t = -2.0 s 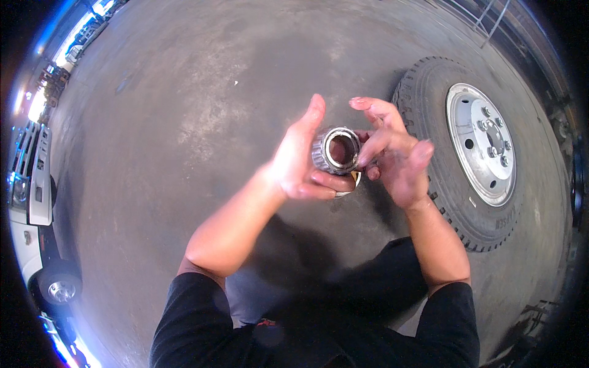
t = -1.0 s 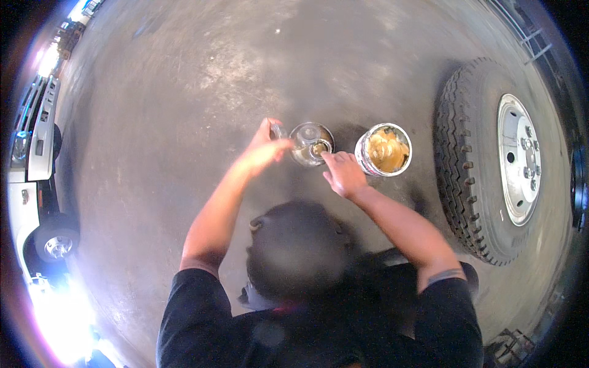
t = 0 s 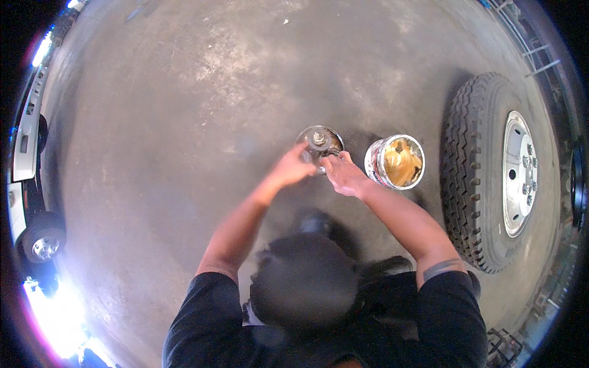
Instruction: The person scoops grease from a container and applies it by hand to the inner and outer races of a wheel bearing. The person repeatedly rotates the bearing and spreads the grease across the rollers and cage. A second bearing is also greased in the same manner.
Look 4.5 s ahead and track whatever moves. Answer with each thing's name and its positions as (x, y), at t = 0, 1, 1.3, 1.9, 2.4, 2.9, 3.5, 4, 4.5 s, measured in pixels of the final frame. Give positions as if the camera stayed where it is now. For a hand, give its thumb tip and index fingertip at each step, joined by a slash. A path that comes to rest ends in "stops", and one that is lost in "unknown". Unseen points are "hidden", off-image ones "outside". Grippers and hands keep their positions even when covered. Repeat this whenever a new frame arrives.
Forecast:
small tapered roller bearing: (308, 156) (323, 161) (326, 167) (332, 156) hidden hidden (326, 158) stops
large tapered roller bearing: (333, 156) (350, 161) (348, 168) (351, 172) (354, 156) (344, 143) (210, 139) (205, 168) (210, 175)
left hand: (310, 168)/(306, 142) (317, 178)/(313, 156) (329, 181)/(321, 157) (330, 170)/(324, 148) (335, 149)/(334, 151) (327, 123)/(345, 134) (218, 143)/(209, 142) (207, 148)/(200, 161) (202, 160)/(193, 168)
right hand: (332, 173)/(324, 162) (352, 167)/(358, 156) (351, 174)/(356, 162) (352, 179)/(357, 169) (355, 167)/(363, 155) (360, 138)/(359, 129) (371, 133)/(370, 124) (368, 137)/(365, 131) (376, 136)/(373, 129)

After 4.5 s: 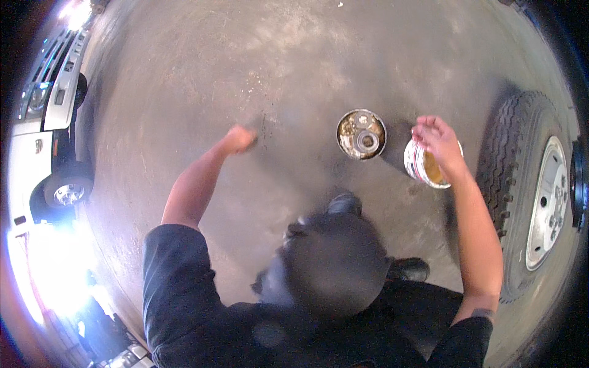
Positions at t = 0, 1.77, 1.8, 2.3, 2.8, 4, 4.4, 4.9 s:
large tapered roller bearing: (250, 140) (233, 145) (234, 147) (264, 146) (119, 101) (219, 136) (243, 145) (255, 139)
left hand: (244, 124)/(235, 131) (220, 135)/(223, 147) (221, 135)/(224, 146) (242, 126)/(247, 150) (156, 100)/(153, 106) (218, 135)/(222, 135) (241, 144)/(251, 144) (255, 139)/(264, 139)
right hand: (417, 126)/(416, 119) (407, 150)/(407, 147) (406, 150)/(406, 148) (386, 155)/(386, 149) (381, 177)/(385, 174) (400, 151)/(414, 145) (407, 150)/(413, 145) (410, 149)/(409, 148)

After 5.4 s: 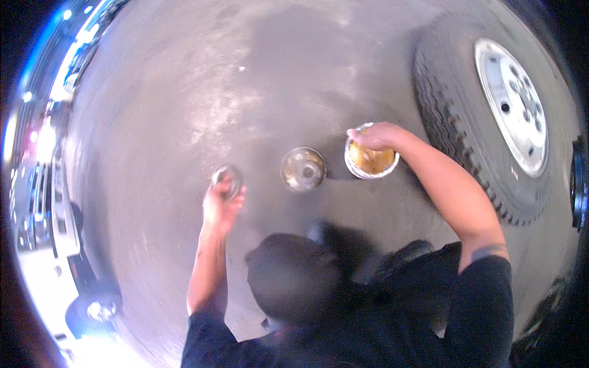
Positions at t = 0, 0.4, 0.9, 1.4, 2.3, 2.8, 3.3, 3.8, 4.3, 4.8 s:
large tapered roller bearing: (226, 181) (304, 118) (343, 117) (351, 117) (403, 130) (393, 135) (394, 135) (406, 136) (391, 132) (390, 141)
left hand: (225, 188)/(228, 177) (300, 118)/(307, 105) (335, 112)/(337, 102) (343, 112)/(348, 99) (395, 142)/(389, 121) (386, 140)/(391, 125) (389, 141)/(401, 130) (394, 139)/(395, 119) (383, 128)/(384, 115) (387, 145)/(382, 130)
right hand: (346, 136)/(365, 133) (392, 69)/(337, 74) (382, 145)/(375, 83) (446, 101)/(389, 61) (448, 69)/(395, 73) (476, 65)/(398, 43) (460, 80)/(378, 62) (447, 66)/(388, 72) (440, 72)/(369, 80) (426, 143)/(400, 125)

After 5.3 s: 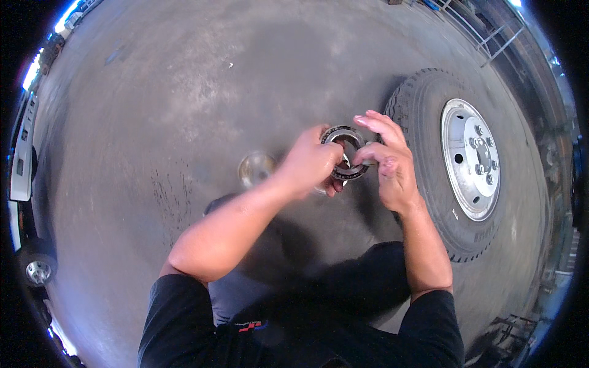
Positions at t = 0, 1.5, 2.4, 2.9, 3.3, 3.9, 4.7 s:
large tapered roller bearing: (344, 153) (349, 156) (365, 176) (354, 150) (360, 159) (351, 150) (351, 151)
left hand: (341, 154)/(345, 148) (345, 161)/(349, 149) (353, 164)/(362, 156) (350, 156)/(355, 144) (350, 157)/(357, 145) (347, 153)/(348, 139) (344, 157)/(354, 144)
right hand: (384, 158)/(359, 156) (426, 115)/(366, 89) (406, 105)/(359, 105) (406, 123)/(347, 114) (409, 112)/(365, 105) (406, 119)/(354, 108) (439, 149)/(374, 127)

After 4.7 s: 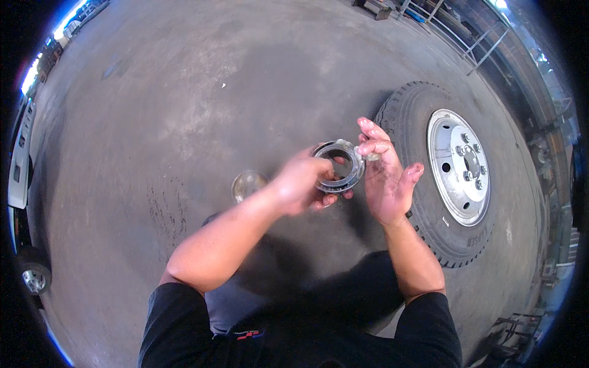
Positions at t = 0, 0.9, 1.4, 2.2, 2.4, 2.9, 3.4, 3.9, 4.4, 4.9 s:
large tapered roller bearing: (338, 166) (347, 171) (342, 176) (341, 179) (339, 170) (348, 169) (346, 170) (340, 174) (335, 161) (350, 168)
right hand: (419, 159)/(359, 142) (414, 140)/(367, 117) (419, 132)/(359, 104) (397, 130)/(349, 119) (407, 133)/(347, 112) (402, 132)/(354, 119) (423, 132)/(356, 103) (369, 183)/(348, 164) (358, 181)/(360, 136) (412, 141)/(371, 121)

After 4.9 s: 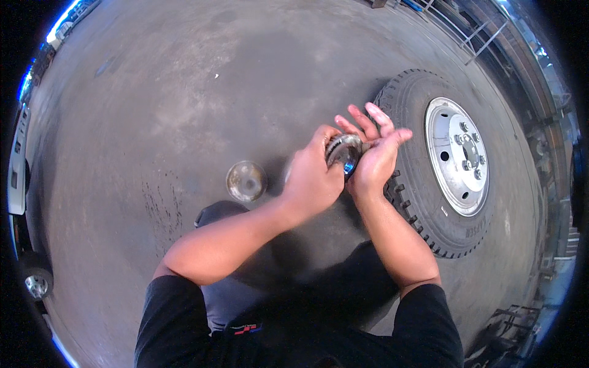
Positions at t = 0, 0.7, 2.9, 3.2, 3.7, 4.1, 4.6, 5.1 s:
large tapered roller bearing: (344, 156) (330, 152) (332, 169) (334, 170) (328, 157) (337, 167) (347, 166) (329, 160)
left hand: (333, 157)/(338, 136) (326, 155)/(328, 133) (325, 167)/(335, 158) (327, 171)/(337, 169) (320, 162)/(335, 160) (330, 167)/(336, 158) (337, 168)/(344, 154) (320, 160)/(328, 151)
right hand: (409, 128)/(366, 108) (393, 121)/(335, 102) (411, 129)/(360, 111) (416, 132)/(355, 111) (378, 201)/(392, 122) (449, 146)/(391, 95) (420, 139)/(359, 110) (414, 185)/(352, 160)

